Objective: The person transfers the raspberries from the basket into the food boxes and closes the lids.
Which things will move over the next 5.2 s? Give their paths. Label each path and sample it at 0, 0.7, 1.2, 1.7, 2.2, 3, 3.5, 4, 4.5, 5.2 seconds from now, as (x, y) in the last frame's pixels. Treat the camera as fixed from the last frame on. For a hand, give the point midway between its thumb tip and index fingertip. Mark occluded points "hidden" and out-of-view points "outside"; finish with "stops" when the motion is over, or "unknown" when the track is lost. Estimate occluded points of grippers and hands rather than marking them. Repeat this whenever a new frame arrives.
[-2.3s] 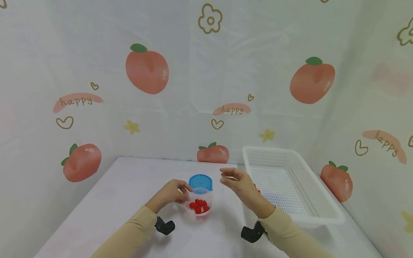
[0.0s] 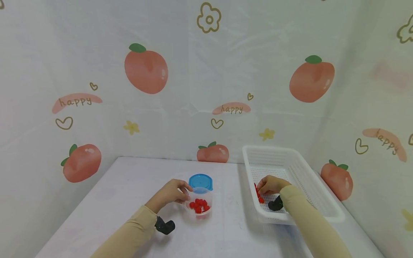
red raspberry: (258, 191) (259, 187) (258, 169) (252, 157) (239, 160) (213, 184) (207, 198) (206, 198) hidden hidden
right hand: (258, 195) (258, 189) (257, 171) (253, 158) (239, 162) (211, 186) (204, 199) stops

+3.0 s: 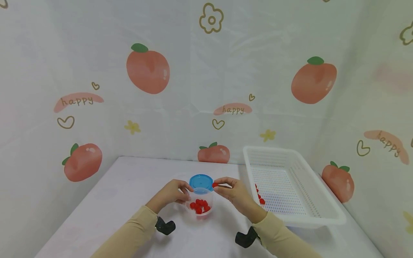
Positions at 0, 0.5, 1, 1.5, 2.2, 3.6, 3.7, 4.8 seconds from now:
red raspberry: (214, 185) (208, 198) (207, 199) hidden hidden hidden hidden hidden
right hand: (212, 186) (205, 199) (204, 200) (204, 200) (205, 198) (259, 158) (258, 160) (254, 187)

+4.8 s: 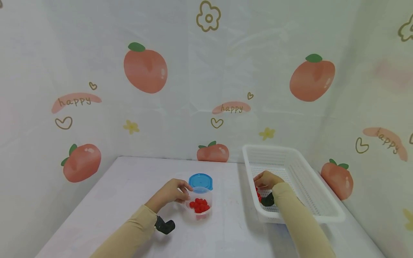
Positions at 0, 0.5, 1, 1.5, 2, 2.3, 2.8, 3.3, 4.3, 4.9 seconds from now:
red raspberry: (256, 185) (256, 185) (255, 178) (260, 159) (254, 150) (245, 152) (230, 167) (213, 188) (206, 199) hidden
right hand: (253, 186) (253, 188) (255, 180) (259, 159) (255, 150) (246, 152) (230, 167) (212, 187) (205, 199) (206, 199)

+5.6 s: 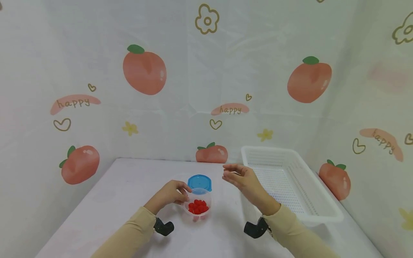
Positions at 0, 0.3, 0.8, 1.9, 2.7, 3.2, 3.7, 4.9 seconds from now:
red raspberry: (257, 191) (257, 191) (257, 191) (257, 191) (257, 186) (260, 163) (258, 152) (214, 190)
right hand: (222, 171) (242, 153) (259, 153) (257, 192) (257, 190) (259, 164) (258, 153) (211, 192)

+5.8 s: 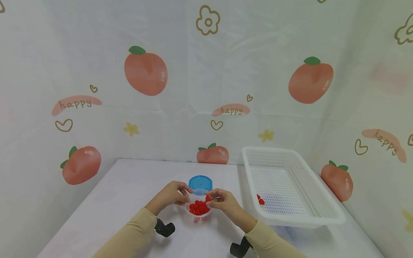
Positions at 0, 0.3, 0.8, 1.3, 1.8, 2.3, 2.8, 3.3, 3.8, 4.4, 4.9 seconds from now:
red raspberry: (259, 197) (259, 197) (259, 197) (259, 197) (259, 197) (259, 197) (259, 197) (259, 196) (259, 190) (261, 159) (251, 152)
right hand: (204, 201) (205, 201) (205, 197) (236, 159) (258, 156) (256, 188) (257, 197) (257, 200) (259, 194) (259, 161) (250, 154)

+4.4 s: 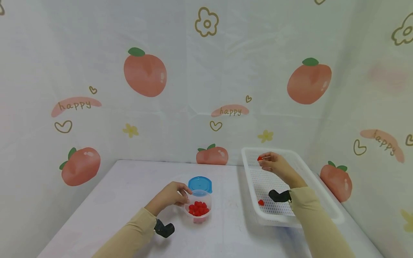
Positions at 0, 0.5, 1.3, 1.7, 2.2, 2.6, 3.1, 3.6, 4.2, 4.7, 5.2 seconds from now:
red raspberry: (260, 159) (250, 153) (214, 184) (208, 199) (206, 202) hidden hidden hidden hidden hidden hidden
right hand: (258, 161) (249, 155) (212, 185) (205, 201) (204, 203) (205, 203) (215, 185) (249, 157) (253, 176) (256, 196) (260, 205)

